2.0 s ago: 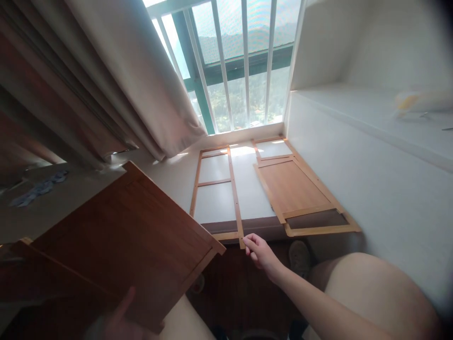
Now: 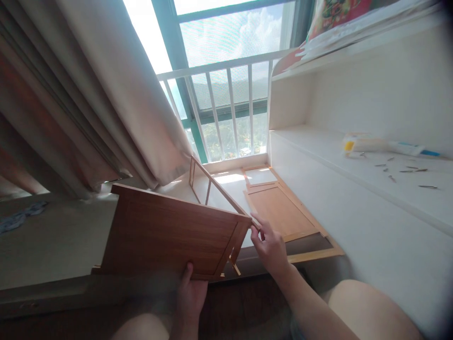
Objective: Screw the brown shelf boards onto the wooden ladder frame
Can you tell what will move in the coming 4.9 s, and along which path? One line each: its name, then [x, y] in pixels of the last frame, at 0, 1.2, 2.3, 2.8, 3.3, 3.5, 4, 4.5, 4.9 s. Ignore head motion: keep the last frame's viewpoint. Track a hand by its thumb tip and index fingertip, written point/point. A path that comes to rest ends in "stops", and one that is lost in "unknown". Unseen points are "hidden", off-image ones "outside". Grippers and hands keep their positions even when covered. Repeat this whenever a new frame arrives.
brown shelf board: [173, 236] [201, 245] hidden hidden [182, 259] [180, 256] [185, 267] [162, 277] [163, 267]
wooden ladder frame: [216, 194] [219, 191] [211, 191] [207, 184] [216, 193] [220, 193] [224, 196] stops
left hand: [188, 262]/[185, 248] [223, 267]/[222, 259] unknown
right hand: [253, 229]/[250, 215] [254, 226]/[246, 223] [239, 235]/[231, 230] [236, 236]/[231, 228] [242, 225]/[234, 222] [247, 222]/[239, 218] [245, 228]/[237, 226] [241, 232]/[234, 230] [241, 231]/[233, 229]

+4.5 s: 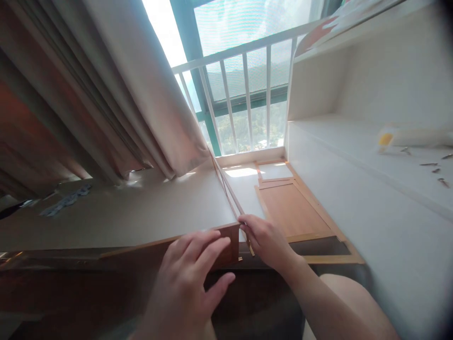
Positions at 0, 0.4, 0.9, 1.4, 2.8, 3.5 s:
brown shelf board: [166, 260] [171, 251] [172, 239] [169, 234] [163, 245] [179, 249]
wooden ladder frame: [228, 192] [229, 190] [228, 186] [223, 188] [216, 195] [222, 197]
left hand: [228, 273]/[228, 245] [235, 234]/[233, 233] [234, 220]/[231, 220] [225, 226]/[220, 224] [217, 228]/[214, 227] [203, 236]/[201, 238]
right hand: [245, 228]/[238, 225] [244, 227]/[237, 224] [242, 222]/[240, 203] [229, 229]/[224, 210] [228, 227]/[223, 214] [249, 222]/[243, 219]

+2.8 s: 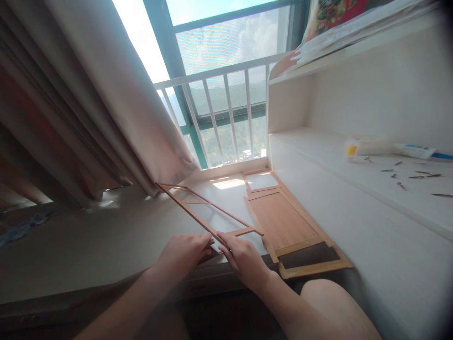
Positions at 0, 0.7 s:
brown shelf board: [145, 281] [165, 284]
left hand: [209, 251]/[205, 249] [193, 262]/[191, 264]
right hand: [221, 248]/[215, 233] [243, 241]/[237, 237]

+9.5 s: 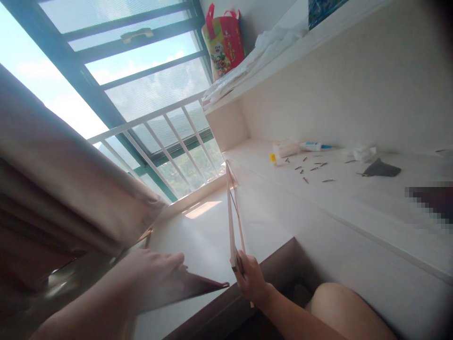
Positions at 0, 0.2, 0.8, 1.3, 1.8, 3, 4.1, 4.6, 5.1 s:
brown shelf board: [166, 288] [178, 260] [192, 251] [191, 252] [186, 260] [179, 268] [171, 277] [170, 277] [168, 279]
wooden ladder frame: [234, 217] [234, 215] [233, 211] [230, 209] [230, 208] [226, 215] [223, 220] [219, 223] [216, 225]
left hand: [179, 281]/[167, 281] [198, 253]/[193, 251] [216, 250]/[214, 244] [219, 255]/[215, 248] [222, 251]/[215, 249] [233, 262]/[230, 235] stops
right hand: [233, 263]/[235, 269] [234, 259]/[237, 266] [229, 254]/[233, 259] [226, 254]/[232, 255] [224, 261]/[231, 251] [226, 272]/[230, 252] [281, 191]/[277, 187] [300, 177]/[307, 179] [302, 173]/[301, 175]

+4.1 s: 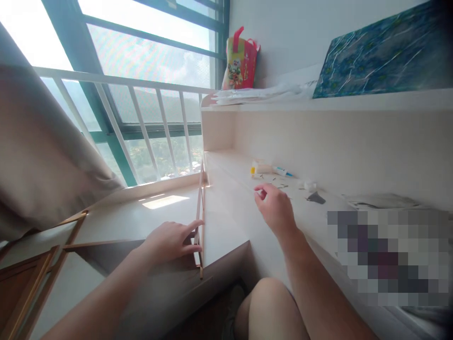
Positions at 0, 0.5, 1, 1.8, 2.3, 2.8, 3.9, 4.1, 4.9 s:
brown shelf board: [131, 262] [127, 263] [123, 265] [140, 253] [142, 252] [141, 256] [133, 252] [137, 249] [139, 247]
wooden ladder frame: [201, 212] [197, 214] [194, 215] [202, 209] [203, 207] [202, 208] [189, 208] [190, 205] [194, 204]
right hand: [259, 196]/[256, 193] [271, 191]/[275, 193] [274, 188]/[272, 189] [208, 232]/[208, 231] [203, 235]/[201, 234] [203, 235]/[202, 234] [200, 235]/[202, 246] [202, 231]/[203, 246] [202, 233]/[207, 247]

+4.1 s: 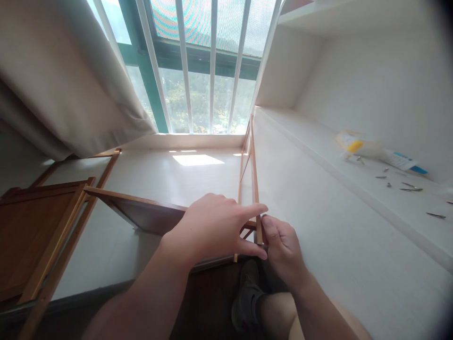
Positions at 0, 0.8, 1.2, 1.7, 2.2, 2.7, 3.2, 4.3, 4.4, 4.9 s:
brown shelf board: [170, 220] [174, 219] [175, 219] [176, 219] [178, 219] [176, 220] [175, 220] [200, 211] stops
wooden ladder frame: [249, 175] [254, 175] [256, 176] [258, 175] [259, 176] [259, 176] [258, 177] [272, 177] stops
metal screw: hidden hidden hidden hidden hidden hidden hidden hidden [258, 218] [280, 216]
left hand: [268, 258]/[261, 213] [263, 251]/[262, 214] [265, 250]/[262, 212] [265, 249]/[262, 212] [267, 254]/[264, 210] [268, 255]/[264, 211] [269, 256]/[264, 210] [267, 247]/[274, 210] stops
right hand: [264, 220]/[260, 240] [265, 224]/[267, 245] [265, 232]/[261, 236] [266, 231]/[262, 231] [268, 227]/[266, 232] [269, 229]/[264, 232] [275, 220]/[266, 237] [264, 223]/[252, 213] [265, 220]/[253, 217] [287, 224]/[274, 214]

